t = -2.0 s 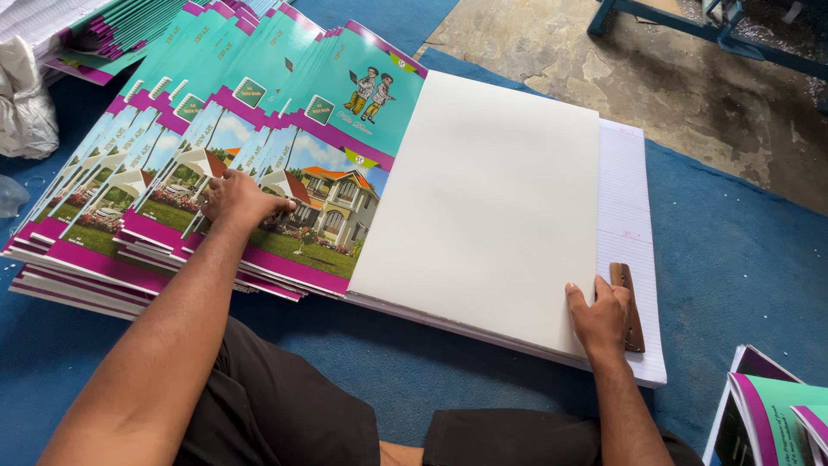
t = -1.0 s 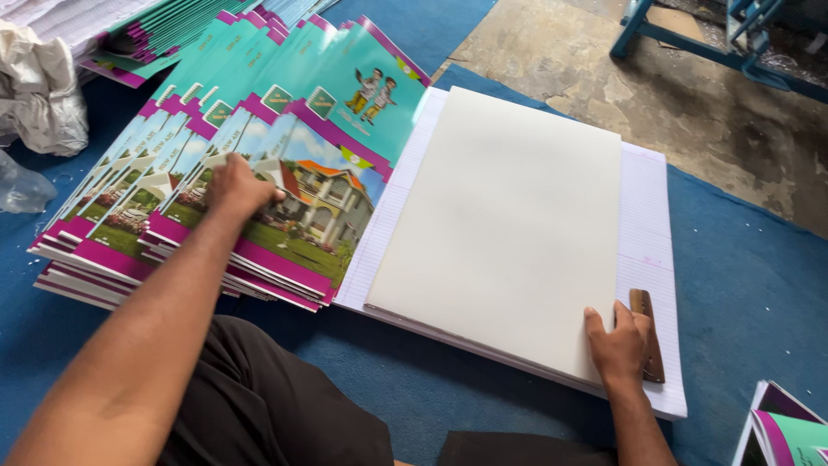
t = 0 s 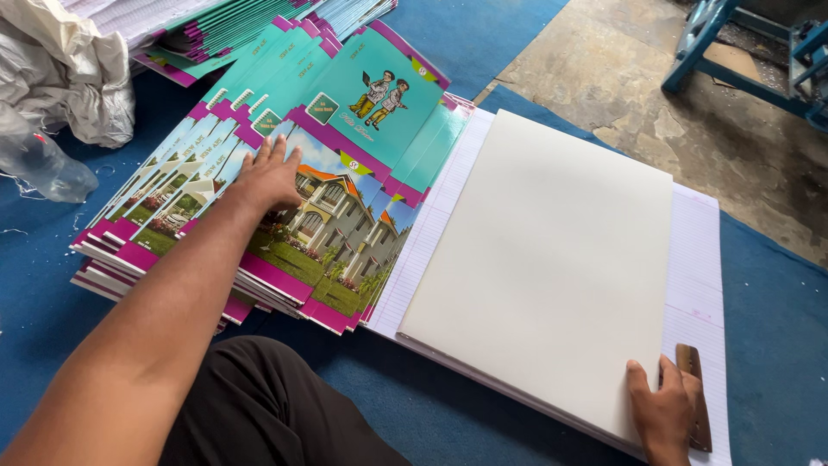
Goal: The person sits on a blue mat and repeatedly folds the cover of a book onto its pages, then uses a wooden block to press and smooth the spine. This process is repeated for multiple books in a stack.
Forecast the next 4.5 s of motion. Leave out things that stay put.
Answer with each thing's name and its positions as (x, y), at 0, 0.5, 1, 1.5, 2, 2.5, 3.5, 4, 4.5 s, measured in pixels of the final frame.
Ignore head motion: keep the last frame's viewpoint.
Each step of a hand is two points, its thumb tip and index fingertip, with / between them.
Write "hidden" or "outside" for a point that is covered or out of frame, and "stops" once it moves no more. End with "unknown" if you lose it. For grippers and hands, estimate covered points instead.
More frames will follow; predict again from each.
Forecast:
brown wooden block: (695, 396) (695, 396) (695, 396) (695, 396) (693, 395) (711, 400) (731, 409) stops
teal and magenta book cover: (334, 150) (332, 141) (331, 141) (334, 133) (362, 165) stops
left hand: (291, 202)/(298, 142) (324, 207)/(302, 137) (319, 206)/(303, 139) (319, 198)/(309, 141) (383, 205)/(378, 187) (441, 277)/(425, 246) (444, 283)/(425, 264) (433, 256)/(428, 251) (432, 243)/(430, 235)
right hand: (633, 366)/(667, 362) (631, 367)/(666, 364) (634, 375)/(669, 373) (632, 368)/(662, 365) (678, 395)/(695, 374) (699, 408)/(710, 386) (668, 379)/(677, 365) (662, 374)/(651, 361) (674, 374)/(648, 353)

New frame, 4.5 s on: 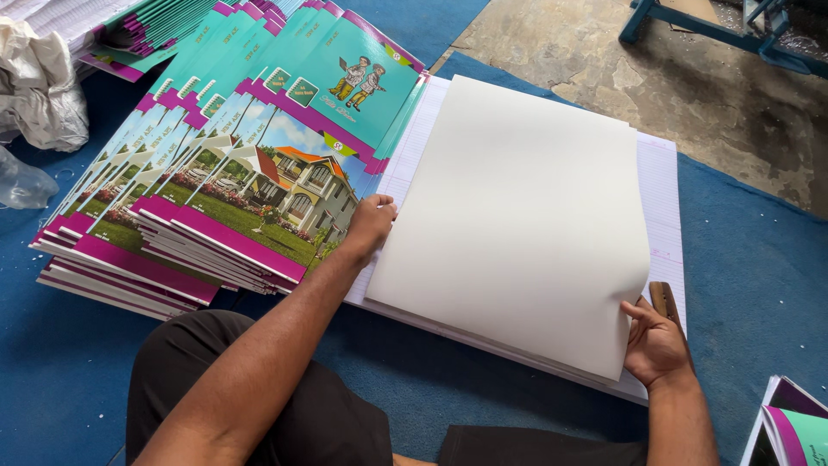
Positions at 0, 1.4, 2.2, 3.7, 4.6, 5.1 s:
teal and magenta book cover: (520, 220) (520, 212) (524, 222) (526, 219) (516, 191) (509, 193)
left hand: (395, 204)/(395, 198) (404, 248)/(401, 246) (413, 244)/(405, 224) (442, 250)/(461, 227) (466, 209)/(454, 213) (454, 217)/(434, 210)
right hand: (630, 300)/(609, 287) (605, 324)/(605, 330) (647, 314)/(643, 310) (572, 256)/(604, 229) (502, 201)/(510, 180) (491, 202)/(523, 163)

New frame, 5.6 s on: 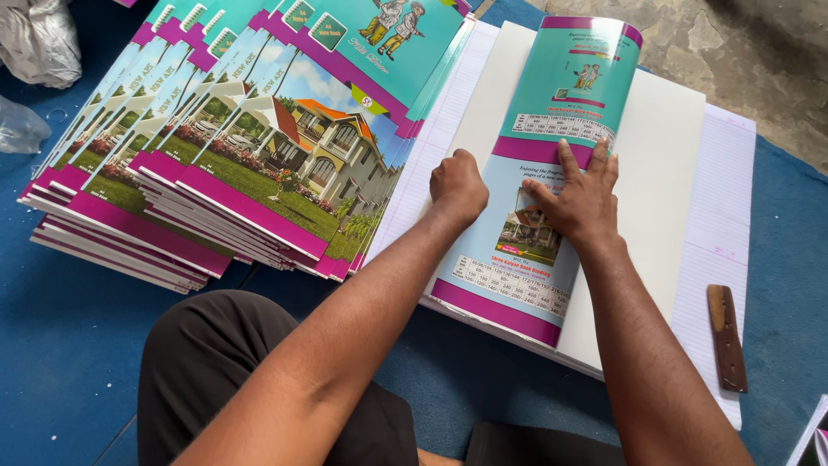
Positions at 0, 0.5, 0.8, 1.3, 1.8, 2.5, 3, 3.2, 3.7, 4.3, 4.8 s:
brown wooden block: (727, 338) (727, 338) (727, 338) (727, 338) (727, 338) (727, 338) (727, 338) (727, 338) (699, 251) (608, 208) (618, 151)
left hand: (470, 186)/(463, 171) (467, 183)/(463, 172) (467, 185)/(462, 171) (501, 199)/(502, 193) (509, 227)/(505, 197) (515, 242)/(528, 185) (515, 240)/(526, 185) (516, 241)/(524, 189) (515, 241)/(525, 184) (513, 239)/(540, 178) (514, 237)/(543, 178)
right hand: (523, 185)/(562, 143) (521, 187)/(559, 146) (520, 189)/(558, 148) (520, 189)/(555, 153) (524, 191)/(554, 157) (564, 204)/(578, 177) (711, 291)/(730, 268) (718, 324)/(737, 308) (679, 264)/(675, 251) (598, 224)/(590, 192) (611, 172)/(606, 143)

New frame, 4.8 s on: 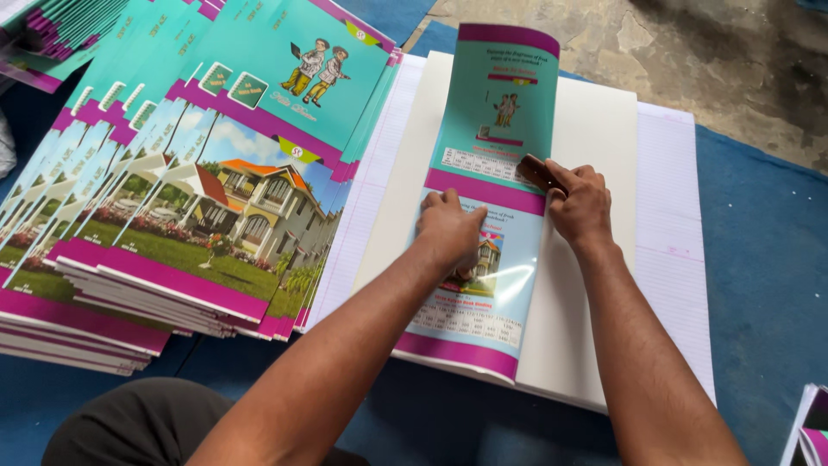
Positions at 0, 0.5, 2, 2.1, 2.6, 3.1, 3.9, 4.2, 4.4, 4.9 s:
brown wooden block: (546, 179) (555, 132) (552, 119) (550, 127) (541, 180) (535, 244) (523, 350) (521, 360) (523, 354) (656, 308)
left hand: (462, 274)/(485, 207) (461, 272)/(482, 204) (467, 253)/(478, 203) (462, 257)/(478, 204) (461, 271)/(472, 199) (465, 270)/(470, 201) (465, 268)/(470, 199) (463, 264)/(469, 196) (463, 265)/(469, 196) (484, 259)/(489, 238)
right hand: (556, 191)/(547, 162) (560, 148)/(559, 119) (552, 132)/(556, 105) (551, 140)/(553, 113) (544, 189)/(541, 162) (542, 252)/(528, 223) (538, 356)/(506, 330) (537, 365)/(506, 341) (542, 358)/(512, 334) (655, 308)/(667, 280)

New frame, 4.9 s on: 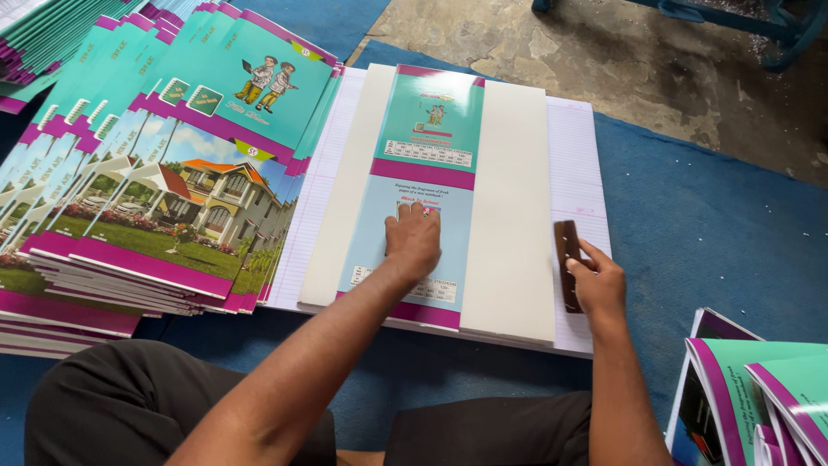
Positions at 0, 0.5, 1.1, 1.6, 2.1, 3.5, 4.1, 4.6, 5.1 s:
brown wooden block: (569, 265) (584, 273) (580, 279) stops
teal and magenta book cover: (420, 185) (421, 186) (410, 180) (389, 150) (329, 139) (260, 154) (253, 152) stops
teal and magenta book cover: (486, 202) (486, 202) (486, 202) (486, 202) (486, 202) (486, 202) (439, 197) (441, 201) (463, 200)
left hand: (426, 241)/(429, 222) (469, 263)/(447, 218) (449, 232)/(444, 239) (409, 184)/(396, 184) (294, 154)/(276, 145) (227, 211)/(191, 170) (304, 210)/(305, 215) (341, 241)/(334, 222) (374, 247)/(366, 224)
right hand: (570, 267)/(578, 243) (573, 267)/(586, 248) (531, 266)/(555, 263) (534, 268)/(561, 259) (530, 270)/(559, 260) (526, 267)/(557, 255) (547, 261)/(560, 251) (557, 263)/(564, 243) (591, 237)/(581, 212)

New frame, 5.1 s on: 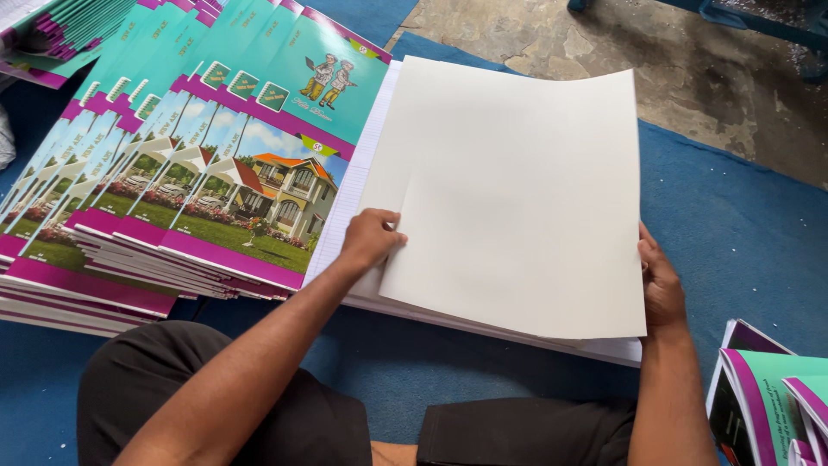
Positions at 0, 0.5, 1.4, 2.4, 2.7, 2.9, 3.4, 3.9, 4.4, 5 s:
teal and magenta book cover: (511, 197) (500, 195) (508, 165) (491, 168) (488, 172) (486, 174) (483, 176) (482, 178) (482, 178) (474, 182)
left hand: (405, 239)/(397, 215) (412, 240)/(405, 226) (456, 201)/(447, 215) (441, 205)/(440, 209) (430, 206)/(412, 202) (430, 209)/(413, 199) (411, 199)/(407, 189) (412, 200)/(407, 187) (443, 224)/(447, 201) (455, 234)/(451, 189)
right hand: (638, 242)/(624, 216) (601, 227)/(599, 203) (470, 233)/(467, 205) (480, 185)/(513, 140) (471, 191)/(504, 148) (465, 195)/(499, 152) (461, 194)/(492, 152) (458, 196)/(489, 155) (461, 195)/(487, 157) (476, 195)/(504, 162)

